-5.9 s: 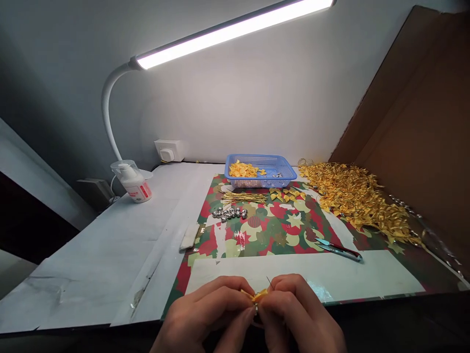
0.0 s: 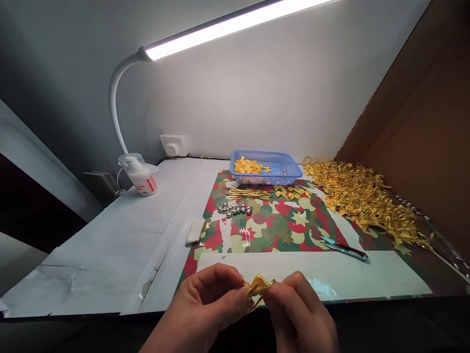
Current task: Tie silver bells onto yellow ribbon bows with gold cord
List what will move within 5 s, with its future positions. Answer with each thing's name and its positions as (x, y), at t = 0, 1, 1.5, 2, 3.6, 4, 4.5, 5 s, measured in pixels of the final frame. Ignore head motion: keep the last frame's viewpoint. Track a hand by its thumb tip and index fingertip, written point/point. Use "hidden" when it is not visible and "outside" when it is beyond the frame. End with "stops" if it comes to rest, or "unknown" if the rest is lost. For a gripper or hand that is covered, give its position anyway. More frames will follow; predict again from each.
yellow ribbon bow with bell and gold loop: (258, 288) (258, 291) (259, 289) (257, 287) (255, 286) (253, 291) (256, 307) (264, 305)
left hand: (261, 283)/(245, 289) (264, 294)/(251, 295) (263, 296)/(254, 290) (259, 292)/(250, 289) (256, 281)/(250, 285) (257, 286)/(253, 293) (258, 289)/(260, 302) (265, 299)/(250, 289)

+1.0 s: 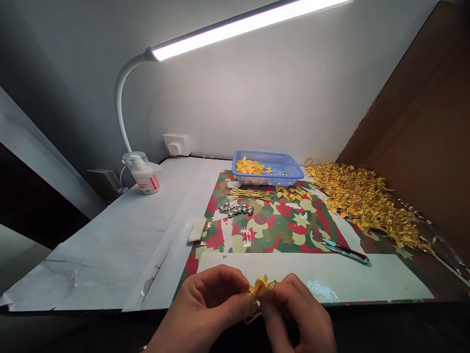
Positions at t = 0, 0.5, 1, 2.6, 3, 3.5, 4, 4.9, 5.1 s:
yellow ribbon bow with bell and gold loop: (260, 290) (260, 288) (259, 286) (256, 285) (255, 290) (257, 306) (265, 305) (267, 305) (255, 299)
needle with thin thread: hidden hidden hidden hidden hidden hidden (246, 239) (246, 224) (288, 209)
left hand: (265, 293)/(253, 294) (265, 296)/(255, 290) (261, 291)/(252, 289) (258, 281)/(251, 284) (259, 285)/(255, 292) (259, 289)/(261, 302) (267, 298)/(252, 288) (266, 301)/(243, 287) (259, 297)/(232, 286)

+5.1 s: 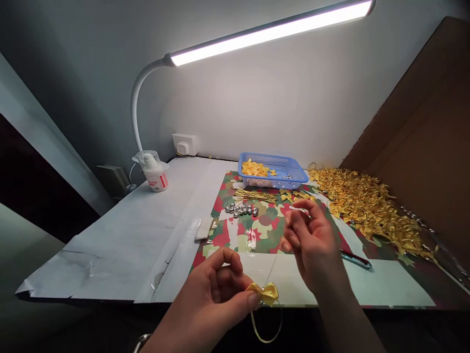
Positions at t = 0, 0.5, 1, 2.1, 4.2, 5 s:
needle with thin thread: (297, 210) hidden hidden (282, 253) (267, 302) (266, 301)
left hand: (268, 291)/(242, 280) (271, 288)/(256, 269) (272, 288)/(272, 295) (270, 296)/(268, 303) (265, 290)/(266, 297) (271, 299)/(264, 298)
right hand: (290, 212)/(293, 215) (270, 294)/(276, 307) (266, 290)/(272, 307) (285, 257)/(279, 249) (275, 307)/(270, 319) (276, 306)/(268, 317)

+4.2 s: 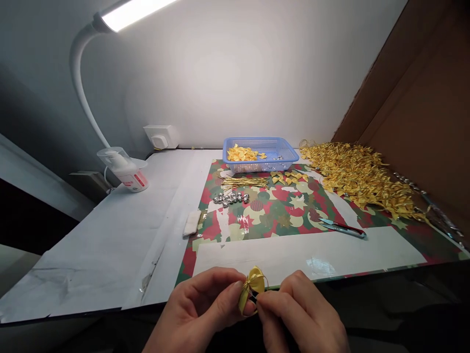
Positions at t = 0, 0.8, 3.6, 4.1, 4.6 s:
left hand: (251, 283)/(254, 289) (258, 291)/(253, 290) unknown
right hand: (265, 297)/(260, 311) (266, 296)/(258, 309) (271, 295)/(263, 309) (269, 294)/(258, 308) (268, 291)/(255, 299)

